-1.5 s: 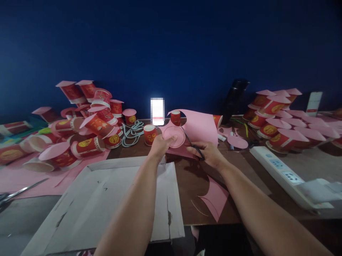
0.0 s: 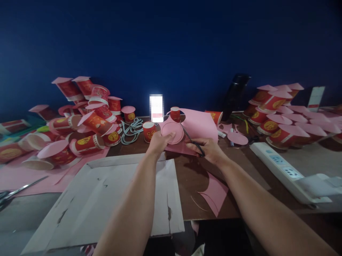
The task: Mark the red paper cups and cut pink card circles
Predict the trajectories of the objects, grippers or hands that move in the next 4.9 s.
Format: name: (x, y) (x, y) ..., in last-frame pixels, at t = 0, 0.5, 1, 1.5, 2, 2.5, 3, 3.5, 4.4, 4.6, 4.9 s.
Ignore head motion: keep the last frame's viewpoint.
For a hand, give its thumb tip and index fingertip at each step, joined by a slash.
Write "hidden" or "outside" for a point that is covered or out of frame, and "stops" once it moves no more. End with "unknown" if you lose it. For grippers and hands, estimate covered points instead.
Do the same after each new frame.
large pink card sheet: (200, 127) (199, 129) (200, 127) (200, 128) (201, 136) stops
pink card circle: (173, 132) (173, 132) (173, 132) (173, 132) (170, 131) (167, 129) (166, 129) (167, 128) (170, 131) stops
left hand: (177, 133)/(174, 130) (176, 133)/(173, 131) (176, 133)/(174, 131) (177, 133)/(175, 131) (174, 132)/(171, 131) (172, 130)/(168, 128) (170, 130)/(166, 130) (170, 129)/(165, 130) (172, 132)/(172, 131) stops

